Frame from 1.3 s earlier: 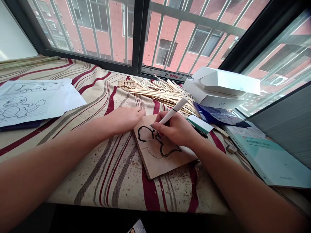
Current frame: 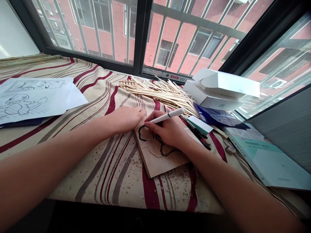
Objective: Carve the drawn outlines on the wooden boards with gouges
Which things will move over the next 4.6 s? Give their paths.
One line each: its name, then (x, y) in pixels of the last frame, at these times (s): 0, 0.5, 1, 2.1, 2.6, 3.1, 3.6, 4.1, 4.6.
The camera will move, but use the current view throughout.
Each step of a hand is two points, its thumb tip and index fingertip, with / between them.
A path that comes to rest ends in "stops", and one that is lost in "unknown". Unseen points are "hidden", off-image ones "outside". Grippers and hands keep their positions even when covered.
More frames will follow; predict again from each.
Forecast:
white marker pen: (166, 117) (163, 122) (168, 123) (168, 124) (168, 123) (167, 125) (169, 124) stops
right hand: (144, 124)/(147, 125) (141, 131)/(145, 135) (149, 135)/(151, 139) (144, 139)/(148, 141) (145, 138)/(149, 141) (142, 140)/(147, 142) (145, 138)/(149, 140) (148, 141)/(147, 140) (152, 140)/(149, 140)

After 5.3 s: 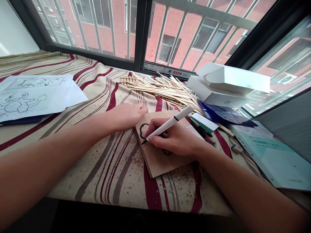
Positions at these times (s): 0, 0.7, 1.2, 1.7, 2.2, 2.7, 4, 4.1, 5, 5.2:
right hand: (150, 141)/(147, 141) (149, 145)/(146, 144) (153, 144)/(151, 144) (152, 145)/(151, 145) (156, 145)/(153, 144) (155, 146)/(153, 145) (159, 145)/(155, 143) (158, 145)/(155, 144) stops

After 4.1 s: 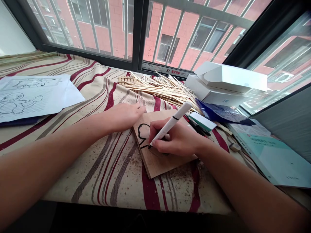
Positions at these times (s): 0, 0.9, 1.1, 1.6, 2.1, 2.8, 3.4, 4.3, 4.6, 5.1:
white marker pen: (170, 124) (170, 123) (170, 125) (177, 127) (176, 127) (177, 129) (177, 129) (178, 130) (179, 131) (177, 129)
right hand: (156, 144)/(153, 144) (156, 145)/(153, 145) (156, 145)/(153, 146) (158, 147)/(154, 148) (158, 147)/(154, 148) (161, 151)/(159, 153) (161, 150)/(157, 152) (164, 153)/(162, 155) (168, 153)/(168, 156) (171, 152)/(169, 155)

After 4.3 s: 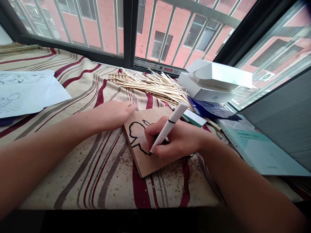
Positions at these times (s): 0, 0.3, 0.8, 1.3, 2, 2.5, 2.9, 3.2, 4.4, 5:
wooden board with drawn outlines and a dark red side: (157, 140) (157, 140) (157, 140) (157, 140) (157, 140) (157, 140) (157, 140) (157, 140) (155, 131) (155, 131)
left hand: (131, 110)/(132, 113) (131, 111)/(132, 114) (131, 111)/(133, 113) (130, 111)/(131, 113) (130, 114)/(130, 116) (131, 113)/(131, 116) (131, 112)/(132, 116) (131, 113)/(132, 115) (130, 107)/(131, 107) (131, 108)/(132, 107)
right hand: (155, 151)/(152, 153) (159, 151)/(158, 154) (161, 150)/(160, 153) (162, 150)/(164, 153) (162, 152)/(162, 155) (158, 152)/(157, 155) (158, 152)/(159, 156) (159, 153)/(160, 157) (149, 140)/(146, 140) (146, 142)/(143, 142)

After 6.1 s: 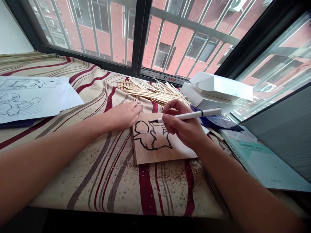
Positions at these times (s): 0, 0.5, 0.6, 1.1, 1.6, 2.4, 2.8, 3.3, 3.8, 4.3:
white marker pen: (191, 115) (177, 113) (177, 114) (177, 115) (169, 122) (163, 127) (163, 127) (163, 125) stops
right hand: (159, 118)/(163, 115) (153, 123)/(161, 124) (152, 123)/(159, 124) (151, 124)/(157, 125) (149, 128)/(150, 129) (142, 136)/(144, 135) (142, 135)/(144, 135) (142, 131)/(144, 132) stops

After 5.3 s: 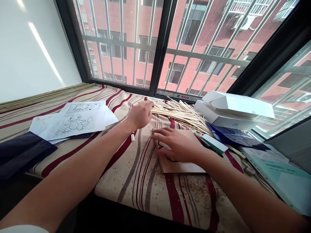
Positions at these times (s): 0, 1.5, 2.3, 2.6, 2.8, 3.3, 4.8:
wooden board with drawn outlines and a dark red side: (180, 151) (187, 132) (164, 149) (162, 148) (162, 148) (171, 156) (173, 157)
left hand: (150, 112)/(154, 111) (168, 114)/(168, 119) (162, 124)/(159, 125) unknown
right hand: (155, 152)/(149, 138) (225, 125)/(212, 127) (206, 141)/(202, 140) (200, 145)/(197, 141) (199, 138)/(195, 132) (198, 136)/(193, 128) (197, 139)/(198, 136)

